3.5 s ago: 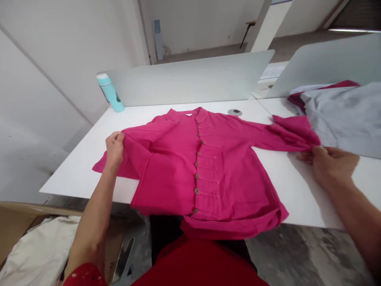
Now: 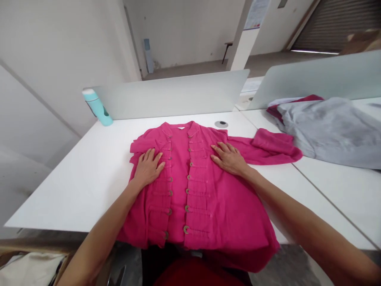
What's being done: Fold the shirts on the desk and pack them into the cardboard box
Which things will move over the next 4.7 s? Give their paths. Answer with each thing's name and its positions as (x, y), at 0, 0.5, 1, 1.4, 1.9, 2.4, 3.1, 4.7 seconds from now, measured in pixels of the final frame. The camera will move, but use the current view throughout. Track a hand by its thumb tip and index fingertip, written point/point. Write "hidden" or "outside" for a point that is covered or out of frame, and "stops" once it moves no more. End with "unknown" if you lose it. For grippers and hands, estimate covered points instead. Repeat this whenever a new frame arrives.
pink button-up shirt: (190, 179) (192, 171) (192, 169) (193, 167) (194, 167) (194, 166) (191, 163) (189, 173)
left hand: (162, 162)/(161, 153) (167, 154)/(165, 145) (166, 147)/(164, 140) (166, 147)/(164, 141) (165, 147)/(165, 142) (166, 147)/(165, 142) (166, 147)/(166, 142) (129, 138)/(129, 144)
right hand: (211, 155)/(210, 145) (206, 139)/(208, 131) (206, 135)/(207, 128) (207, 130)/(205, 125) (190, 128)/(185, 124) (193, 117)/(192, 119) (184, 120)/(183, 118) (206, 156)/(201, 152)

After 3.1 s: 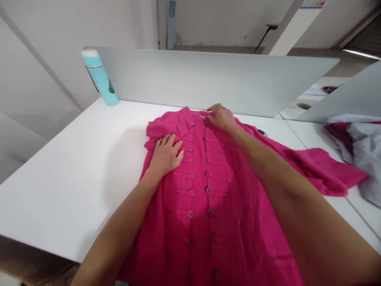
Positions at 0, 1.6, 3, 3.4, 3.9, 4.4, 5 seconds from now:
pink button-up shirt: (207, 175) (205, 190) stops
left hand: (181, 150)/(181, 142) (135, 130)/(134, 137) (67, 122)/(73, 125) (142, 143)/(140, 143) (162, 156)/(161, 149) (189, 233)/(181, 219) (183, 245)/(182, 237)
right hand: (209, 116)/(206, 113) (234, 175)/(224, 165) (236, 175)/(227, 165) (237, 175)/(229, 166) (235, 175)/(226, 166) (234, 176)/(226, 166) (214, 136)/(210, 135)

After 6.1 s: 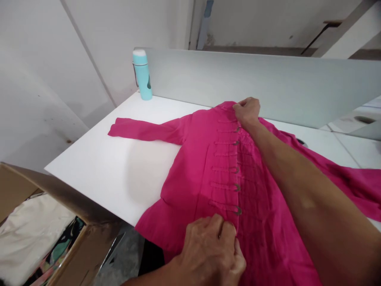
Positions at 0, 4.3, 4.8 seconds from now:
pink button-up shirt: (238, 171) (234, 174) (237, 184)
left hand: (227, 238)/(234, 243) (175, 159)/(170, 158) (176, 174)/(168, 179)
right hand: (236, 108)/(235, 110) (321, 224)/(319, 213) unknown

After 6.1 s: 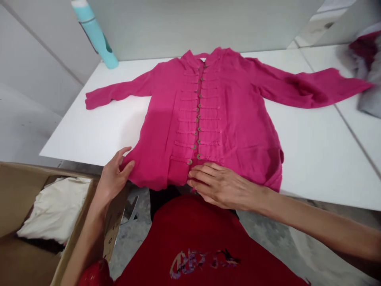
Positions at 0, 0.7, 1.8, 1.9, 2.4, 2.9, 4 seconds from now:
pink button-up shirt: (202, 115) (202, 116) (199, 115) (197, 116) (194, 116) (195, 112) (201, 115)
left hand: (135, 160)/(133, 148) (138, 159)/(136, 147) (182, 185)/(186, 186) (182, 187)/(187, 187) (197, 190)/(199, 194) (140, 152)/(136, 151) (143, 133)/(142, 134)
right hand: (197, 188)/(189, 182) (228, 185)/(226, 191) (203, 155)/(197, 154) (201, 155)/(197, 154) (199, 156)/(200, 155) (199, 160)/(196, 160) (198, 169)/(190, 165)

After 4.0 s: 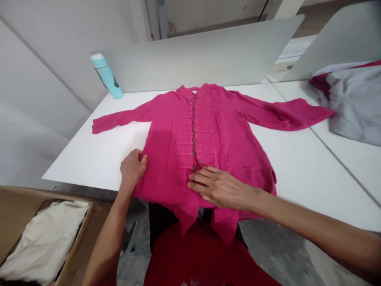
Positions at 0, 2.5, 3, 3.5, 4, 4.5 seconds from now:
pink button-up shirt: (196, 139) (202, 144) (203, 144) (195, 141) stops
right hand: (197, 191)/(189, 186) (197, 89)/(195, 92) (195, 95)/(193, 98) (198, 98)/(194, 98) (197, 99)/(193, 99) (195, 101)/(192, 101)

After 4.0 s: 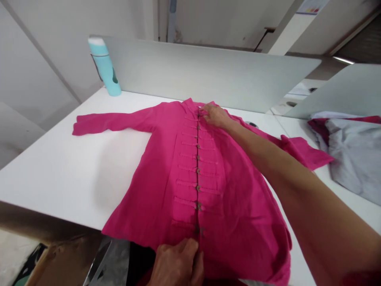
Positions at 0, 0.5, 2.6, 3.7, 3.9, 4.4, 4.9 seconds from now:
left hand: (190, 248)/(196, 260) (189, 250)/(195, 258) (187, 257)/(194, 268) (195, 253)/(197, 259) (195, 261)/(196, 261) (187, 272)/(187, 282) (186, 262)/(184, 267)
right hand: (204, 115)/(199, 113) (202, 117)/(198, 116) (199, 108)/(201, 113) (236, 171)/(231, 166) (240, 178)/(235, 170) (267, 214)/(261, 208) (282, 271)/(290, 285)

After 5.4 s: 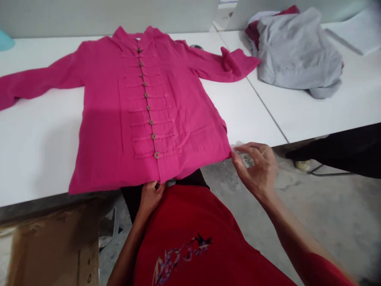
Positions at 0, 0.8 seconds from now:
left hand: (162, 181)/(162, 189) (207, 179)/(209, 170)
right hand: (233, 151)/(235, 149) (220, 124)/(222, 127)

